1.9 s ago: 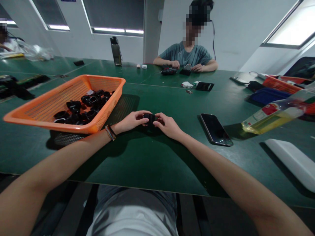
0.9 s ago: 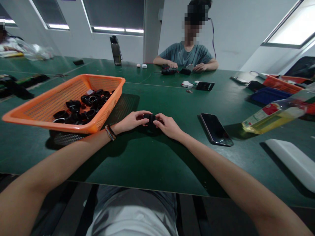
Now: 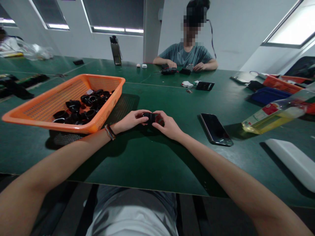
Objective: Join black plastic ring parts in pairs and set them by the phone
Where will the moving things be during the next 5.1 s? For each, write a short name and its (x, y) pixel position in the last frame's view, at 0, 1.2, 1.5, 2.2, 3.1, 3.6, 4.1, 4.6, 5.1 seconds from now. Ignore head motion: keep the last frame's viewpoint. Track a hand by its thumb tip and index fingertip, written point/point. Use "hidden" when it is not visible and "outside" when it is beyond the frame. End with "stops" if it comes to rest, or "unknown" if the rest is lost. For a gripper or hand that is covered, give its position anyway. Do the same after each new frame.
left hand: (149, 120)/(152, 114) (149, 120)/(152, 114) (149, 121)/(153, 114) (149, 120)/(151, 120) (152, 127)/(152, 119) (151, 128)/(152, 120) (152, 126)/(152, 117) (152, 122)/(151, 123) (153, 124)/(153, 119)
right hand: (153, 124)/(152, 116) (153, 123)/(152, 118) (154, 123)/(152, 119) (151, 126)/(150, 115) (149, 126)/(151, 120) (151, 124)/(151, 123) (150, 124)/(151, 117) stops

